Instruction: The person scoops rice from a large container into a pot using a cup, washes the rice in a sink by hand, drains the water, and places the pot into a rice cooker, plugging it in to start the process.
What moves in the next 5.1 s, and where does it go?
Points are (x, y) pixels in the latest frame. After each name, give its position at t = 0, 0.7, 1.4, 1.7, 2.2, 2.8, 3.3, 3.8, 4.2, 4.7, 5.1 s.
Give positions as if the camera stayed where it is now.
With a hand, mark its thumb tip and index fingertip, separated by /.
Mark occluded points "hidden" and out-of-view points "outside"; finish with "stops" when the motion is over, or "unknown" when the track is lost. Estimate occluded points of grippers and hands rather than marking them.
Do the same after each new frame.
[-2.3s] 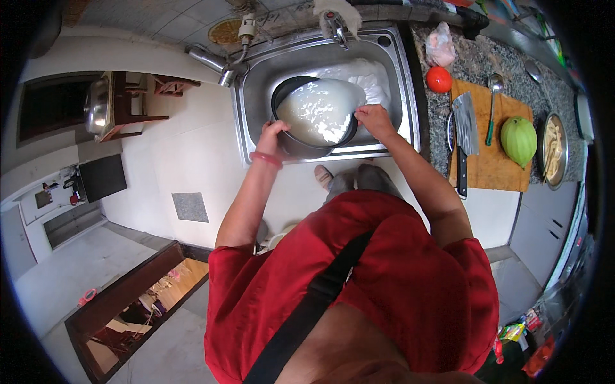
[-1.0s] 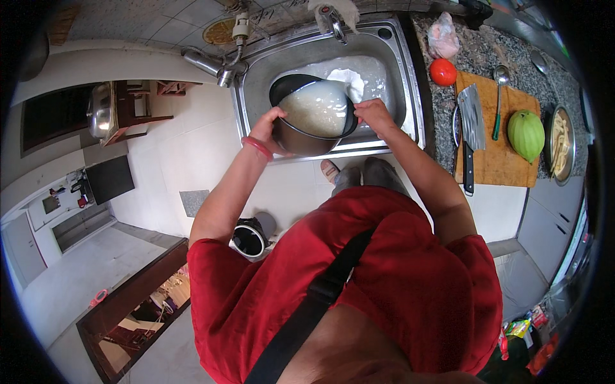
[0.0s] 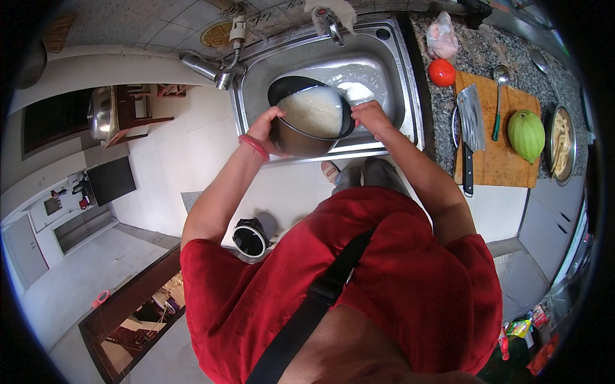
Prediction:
black rice cooker inner pot: (309, 115) (309, 116) (313, 105) (330, 90) (343, 84) (338, 81) (337, 80) (338, 80) (342, 80) (346, 81) (353, 80)
chrome faucet lever handle: (326, 15) (326, 15) (326, 15) (329, 18) (336, 16) stops
left hand: (286, 110)/(288, 110) (285, 111)/(285, 112) (285, 118)/(291, 112) (304, 108)/(306, 103) (319, 101)/(321, 96) (315, 100)/(317, 94) (316, 100)/(316, 95) (317, 102)/(315, 95) (320, 103)/(319, 93) (324, 105)/(330, 94) (331, 106)/(338, 94)
right hand: (352, 116)/(350, 112) (351, 116)/(349, 113) (355, 72)/(361, 75) (327, 26)/(342, 23) (348, 21)/(352, 19) (353, 21)/(365, 23) (358, 21)/(364, 18) (357, 21)/(366, 19) (359, 18)/(368, 20) stops

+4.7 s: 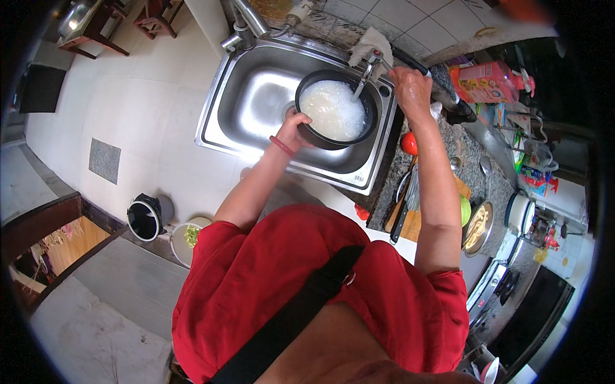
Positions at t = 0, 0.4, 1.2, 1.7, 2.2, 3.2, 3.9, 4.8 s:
black rice cooker inner pot: (335, 109) (341, 112) (343, 112) (343, 111) (309, 122) (278, 141) stops
left hand: (306, 119)/(313, 112) (310, 123)/(319, 116) (317, 122)/(314, 111) (317, 122)/(311, 109) (277, 142)/(269, 123) (245, 162)/(243, 141) stops
right hand: (393, 73)/(396, 77) (394, 74)/(398, 78) (395, 72)/(400, 75) (377, 72)/(383, 78) (333, 108)/(337, 110) (277, 173)/(278, 172) (261, 144)/(262, 138) (254, 135)/(259, 133)

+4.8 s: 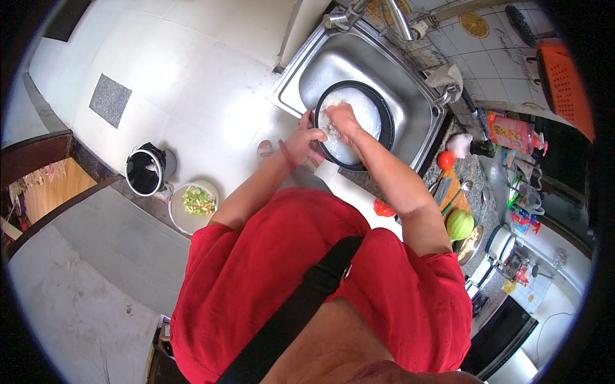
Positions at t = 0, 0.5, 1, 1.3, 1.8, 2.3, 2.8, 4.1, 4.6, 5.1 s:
left hand: (322, 135)/(311, 114) (322, 137)/(312, 113) (322, 134)/(310, 114) (321, 136)/(315, 114) (321, 136)/(312, 112) (318, 137)/(319, 114) (320, 137)/(321, 114) (320, 137)/(322, 114) (315, 136)/(319, 115) (326, 125)/(328, 116)
right hand: (325, 112)/(326, 111) (354, 128)/(356, 125) (323, 144)/(322, 134) (351, 146)/(350, 145) (324, 145)/(326, 141) (339, 143)/(349, 115) (339, 122)/(341, 104) (338, 139)/(338, 133) (332, 116)/(329, 111) (391, 115)/(387, 110)

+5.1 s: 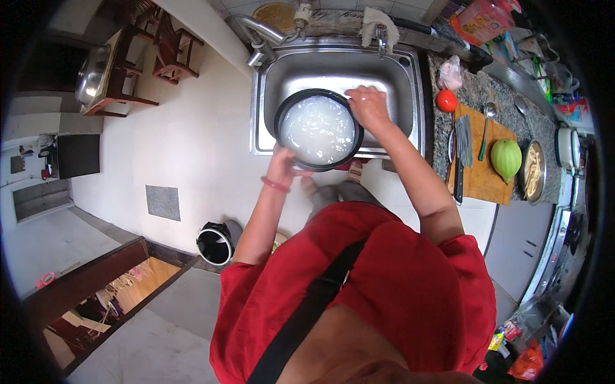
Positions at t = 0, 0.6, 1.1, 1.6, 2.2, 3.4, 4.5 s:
black rice cooker inner pot: (319, 130) (330, 122) (334, 120) (336, 117) (334, 115) stops
left hand: (294, 151)/(299, 140) (305, 129)/(308, 128) (316, 117)/(315, 118) (321, 105)/(314, 108) (321, 97)/(311, 105) unknown
right hand: (351, 101)/(348, 99) (369, 118)/(368, 114) (371, 122)/(368, 118) (372, 123)/(370, 121) (371, 123)/(369, 121) (369, 125)/(367, 122) (364, 129)/(361, 125)

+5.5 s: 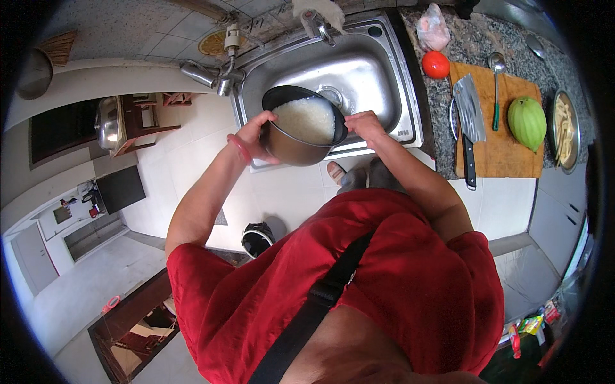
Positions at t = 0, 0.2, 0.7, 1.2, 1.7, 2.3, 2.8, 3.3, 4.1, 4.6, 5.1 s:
black rice cooker inner pot: (303, 124) (303, 121) (326, 99) (344, 85) (345, 85) (342, 87) (332, 85) (327, 81) (338, 87) (359, 84) (347, 79)
chrome faucet lever handle: (312, 19) (312, 19) (312, 19) (316, 21) (325, 21) stops
left hand: (278, 116)/(281, 122) (274, 125)/(283, 123) (304, 124)/(313, 112) (323, 108)/(324, 95) (324, 105)/(323, 96) (320, 107)/(319, 98) (312, 105)/(310, 96) (312, 103)/(306, 95) (318, 108)/(319, 99) (333, 105)/(342, 97) (327, 107)/(323, 91)
right hand: (346, 126)/(345, 122) (349, 116)/(347, 114) (323, 39)/(336, 36) (331, 31)/(343, 28) (342, 24)/(351, 24) stops

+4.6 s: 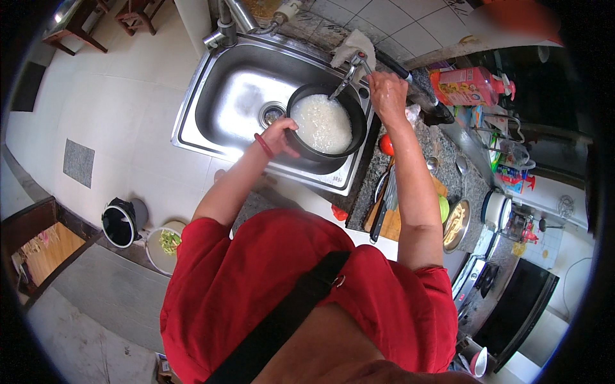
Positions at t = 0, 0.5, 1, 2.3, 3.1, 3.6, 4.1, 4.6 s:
black rice cooker inner pot: (326, 122) (321, 113) (319, 111) (270, 129) (186, 144) (191, 147) (249, 122) (297, 109)
left hand: (293, 125)/(301, 122) (292, 124)/(288, 107) (291, 123)/(286, 106) (232, 152)/(235, 120) (154, 180)/(160, 150) (158, 178)/(173, 161) (208, 146)/(224, 136) (265, 122)/(268, 108)
right hand: (369, 78)/(373, 80) (369, 78)/(373, 81) (370, 79)/(373, 80) (320, 123)/(319, 125) (234, 120)/(237, 123) (238, 119)/(242, 123) (311, 103)/(309, 109) (360, 76)/(366, 78)

